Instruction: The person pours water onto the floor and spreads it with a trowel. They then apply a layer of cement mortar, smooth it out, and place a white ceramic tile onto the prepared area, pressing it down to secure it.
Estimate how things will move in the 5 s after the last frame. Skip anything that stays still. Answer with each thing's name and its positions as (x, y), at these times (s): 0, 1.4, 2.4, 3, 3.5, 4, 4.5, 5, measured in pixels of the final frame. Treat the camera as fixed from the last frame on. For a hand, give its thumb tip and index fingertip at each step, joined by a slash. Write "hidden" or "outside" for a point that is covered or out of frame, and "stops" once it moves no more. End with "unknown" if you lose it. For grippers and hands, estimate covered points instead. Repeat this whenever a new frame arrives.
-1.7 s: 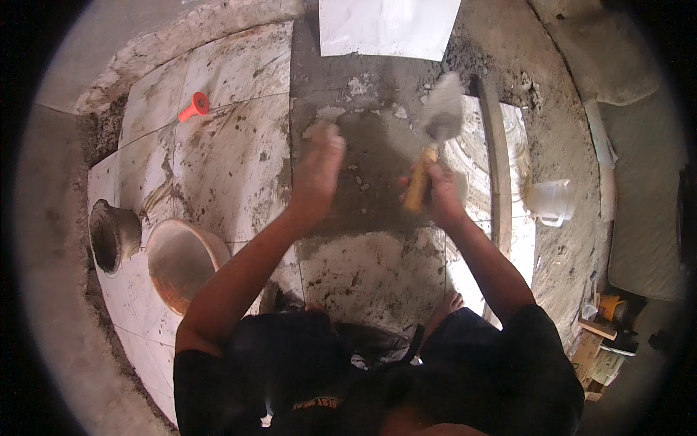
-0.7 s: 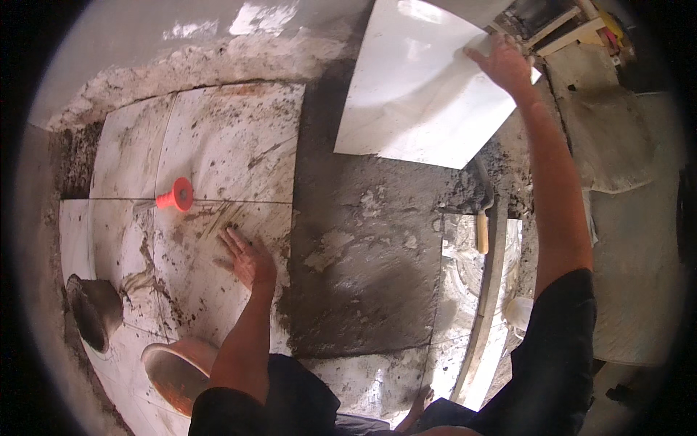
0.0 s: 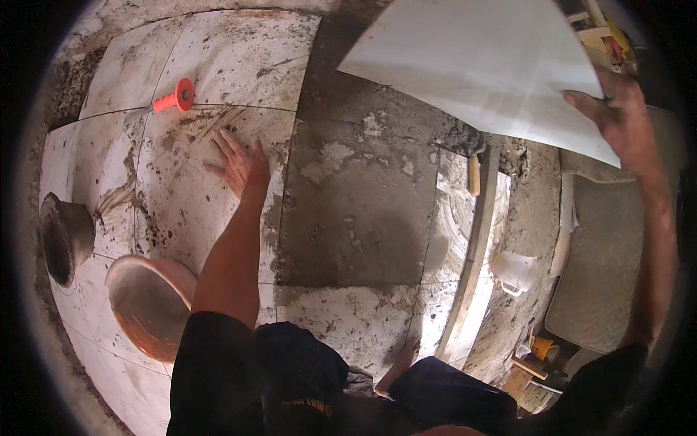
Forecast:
clean white ceramic tile: (490, 60) (356, 383) (355, 334) (359, 212) (360, 202) (360, 199) (360, 211) (360, 221)
left hand: (256, 139)/(223, 130) outside/(312, 427) (275, 320)/(280, 295) (272, 213)/(289, 223) (280, 202)/(292, 212) (288, 196)/(291, 215) (278, 237)/(278, 241) (273, 275)/(267, 268)
right hand: (574, 102)/(578, 65) (426, 421)/(441, 420) (463, 310)/(439, 303) (443, 219)/(438, 219) (441, 204)/(437, 203) (443, 201)/(440, 202) (446, 195)/(444, 196) (443, 196)/(442, 196)

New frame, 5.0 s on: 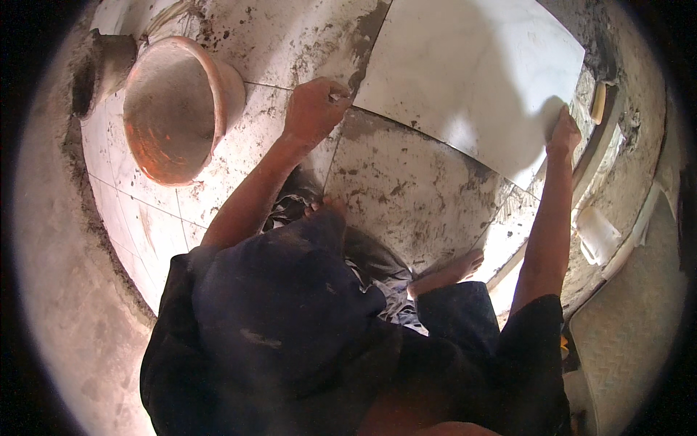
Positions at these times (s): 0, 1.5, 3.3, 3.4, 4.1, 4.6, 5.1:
clean white ceramic tile: (470, 82) (455, 89) (462, 59) (464, 59) (460, 64) (475, 64) (475, 64)
left hand: (348, 100)/(342, 92) (341, 105)/(336, 97) (351, 118)/(288, 68) (352, 119)/(288, 69) (340, 116)/(278, 70) (337, 105)/(276, 61) (339, 95)/(284, 53)
right hand: (563, 105)/(559, 107) (575, 95)/(576, 101) outside outside (528, 23)/(543, 24) (562, 138)/(573, 123) (497, 271)/(497, 267)

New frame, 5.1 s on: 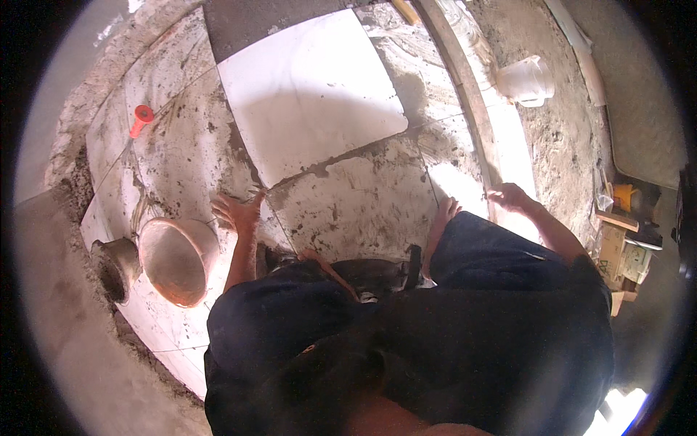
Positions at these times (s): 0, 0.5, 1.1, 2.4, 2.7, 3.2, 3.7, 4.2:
mallet with wooden handle: hidden hidden hidden hidden (196, 305) (354, 147) (385, 5) (387, 6)
left hand: (265, 192)/(217, 194) (262, 193)/(214, 198) (270, 279)/(250, 279) (244, 358)/(237, 351) (168, 335)/(165, 328) (323, 177)/(307, 147) (265, 173)/(217, 176) unknown
right hand: (490, 197)/(490, 194) (502, 178)/(509, 182) (514, 189)/(515, 189) (465, 169)/(465, 165) (427, 158)/(419, 145) (383, 160)/(377, 109) outside outside

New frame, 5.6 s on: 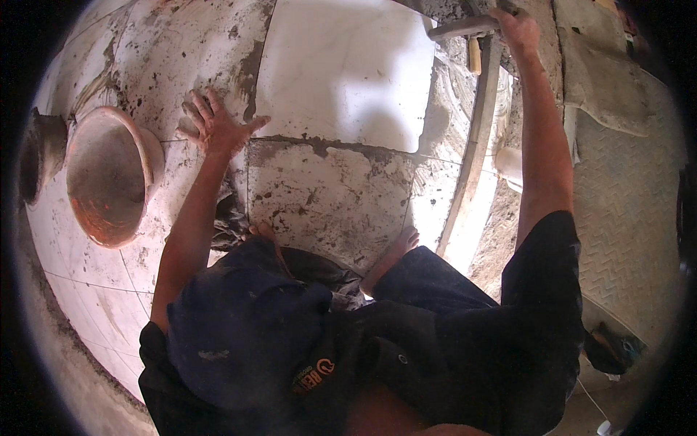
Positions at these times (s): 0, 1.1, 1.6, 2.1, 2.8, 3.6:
mallet with wooden handle: (475, 25) (475, 31) (434, 15) (295, 51) (472, 38) (473, 25)
left hand: (266, 121)/(207, 89) (254, 139)/(196, 103) stops
right hand: (499, 9)/(509, 11) (495, 16)/(500, 20) (463, 1)/(467, 9) (303, 29)/(319, 7) (486, 20)/(495, 29) (487, 10)/(493, 17)

